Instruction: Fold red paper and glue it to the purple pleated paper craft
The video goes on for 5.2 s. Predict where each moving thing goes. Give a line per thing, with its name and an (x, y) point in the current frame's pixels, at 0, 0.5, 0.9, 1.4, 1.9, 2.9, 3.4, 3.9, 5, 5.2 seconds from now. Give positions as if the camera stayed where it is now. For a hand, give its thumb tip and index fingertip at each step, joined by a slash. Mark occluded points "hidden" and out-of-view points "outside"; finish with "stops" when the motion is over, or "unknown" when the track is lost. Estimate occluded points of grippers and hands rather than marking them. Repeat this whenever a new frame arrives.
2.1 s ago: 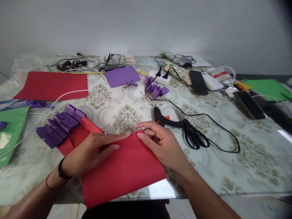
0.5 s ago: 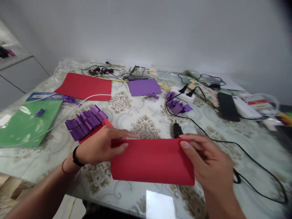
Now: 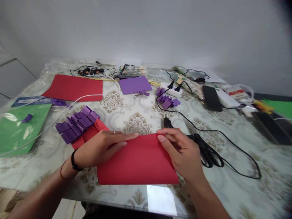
red paper sheet: (137, 160) (135, 151) (134, 147) (132, 158) (134, 170) (137, 174) (138, 178) (137, 178) (125, 172) (124, 163)
left hand: (125, 143)/(140, 134) (122, 136)/(133, 127) (122, 134)/(126, 121) (130, 138)/(127, 144) (126, 133)/(114, 144) (124, 135)/(128, 133) (128, 143)/(135, 137) (126, 139)/(133, 134) (117, 127)/(121, 123) (115, 124)/(118, 119)
right hand: (158, 135)/(155, 135) (157, 134)/(151, 130) (160, 134)/(157, 142) (155, 134)/(153, 139) (150, 140)/(161, 153) (155, 134)/(159, 148) (152, 136)/(164, 152) (153, 133)/(156, 149) (138, 147)/(143, 159) (136, 149)/(137, 160)

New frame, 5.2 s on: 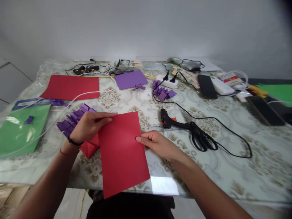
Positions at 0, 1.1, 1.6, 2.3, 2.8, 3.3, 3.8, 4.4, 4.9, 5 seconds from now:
red paper sheet: (123, 153) (113, 132) (121, 126) (123, 133) (117, 139) (139, 154) (135, 158) stops
left hand: (112, 118)/(115, 114) (96, 102)/(97, 96) (106, 105)/(107, 100) (103, 104)/(103, 96) (104, 103)/(105, 96) (117, 134)/(120, 124) (115, 155)/(121, 148) (133, 170)/(142, 150) stops
right hand: (133, 139)/(136, 149) (139, 174)/(142, 175) (133, 147)/(124, 138) (162, 128)/(147, 115) (136, 148)/(137, 158) (162, 148)/(165, 153) (150, 182)/(144, 167) (161, 190)/(152, 180) (164, 189)/(155, 184) (163, 189)/(155, 183)

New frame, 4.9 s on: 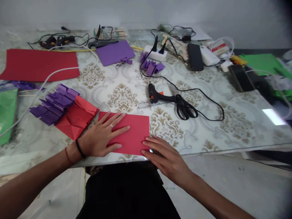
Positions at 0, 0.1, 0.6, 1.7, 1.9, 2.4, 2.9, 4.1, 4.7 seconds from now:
left hand: (121, 145)/(130, 127) (121, 145)/(130, 127) (122, 143)/(129, 125) (126, 148)/(135, 126) (126, 148)/(135, 126) (125, 148)/(135, 127) (126, 148)/(137, 130) stops
right hand: (149, 155)/(142, 152) (149, 155)/(142, 152) (153, 162)/(147, 158) (154, 155)/(148, 150) (154, 154)/(148, 150) (153, 154)/(147, 151) (155, 155)/(147, 150) (139, 127)/(126, 115) (142, 124)/(131, 113)

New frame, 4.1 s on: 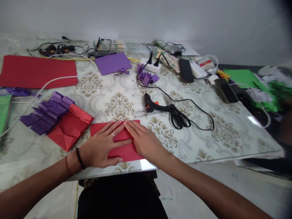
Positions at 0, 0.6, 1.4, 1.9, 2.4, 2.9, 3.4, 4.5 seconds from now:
red paper sheet: (119, 142) (118, 142) (118, 143) (118, 142) (119, 148) (117, 157) (102, 165) (120, 157)
left hand: (122, 159)/(133, 141) (121, 159)/(133, 141) (120, 161)/(127, 139) (119, 156)/(126, 136) (112, 146)/(119, 125) (110, 136)/(113, 139) (96, 140)/(98, 147) (99, 137)/(99, 141)
right hand: (136, 137)/(124, 124) (139, 133)/(128, 122) (144, 131)/(130, 122) (130, 135)/(122, 126) (127, 136)/(122, 128) (118, 134)/(115, 138) (144, 132)/(142, 136) (128, 134)/(127, 140)

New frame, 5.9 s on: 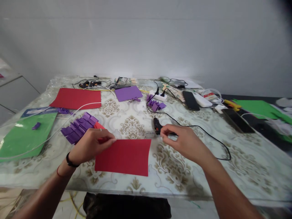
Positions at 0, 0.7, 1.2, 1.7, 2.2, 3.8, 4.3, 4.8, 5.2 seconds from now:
red paper sheet: (123, 156) (130, 159) (142, 152) (140, 134) (131, 156) (132, 164) (130, 161) (125, 158) (130, 160)
left hand: (115, 139)/(115, 142) (124, 142)/(128, 145) (107, 136)/(107, 139) (108, 157)/(110, 147) (121, 152)/(121, 141) (120, 160)/(122, 144) (118, 154)/(120, 141) (115, 147)/(118, 140) (117, 156)/(122, 148)
right hand: (160, 136)/(159, 138) (136, 143)/(134, 147) (153, 140)/(152, 145) (161, 133)/(161, 138) (147, 153)/(146, 158) unknown

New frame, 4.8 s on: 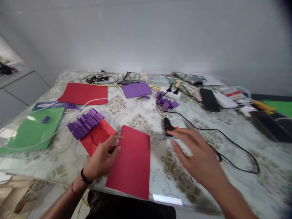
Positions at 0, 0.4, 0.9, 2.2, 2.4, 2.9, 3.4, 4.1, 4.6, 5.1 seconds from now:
red paper sheet: (131, 160) (136, 162) (142, 166) (138, 161) (138, 160) (136, 154) stops
black hot glue gun: (169, 127) (172, 128) (216, 125) (215, 132) stops
clear plastic ruler: (162, 136) (162, 136) (162, 136) (165, 133) (166, 140) (161, 155) (157, 155) (146, 132) (150, 143) (169, 177)
left hand: (121, 147)/(124, 140) (122, 156)/(128, 148) (135, 192)/(148, 170) (150, 182)/(155, 155) (149, 178)/(154, 151) (150, 167)/(145, 147) (150, 168)/(146, 156) (150, 167)/(147, 159) (149, 166)/(145, 140) (149, 166)/(151, 144)
right hand: (167, 142)/(163, 134) (178, 136)/(172, 127) (222, 130)/(220, 128) (168, 144)/(167, 126) (165, 151)/(166, 132) (165, 164)/(157, 149) (160, 160)/(152, 148) (147, 134)/(143, 126) (154, 147)/(148, 137) (178, 185)/(162, 166)

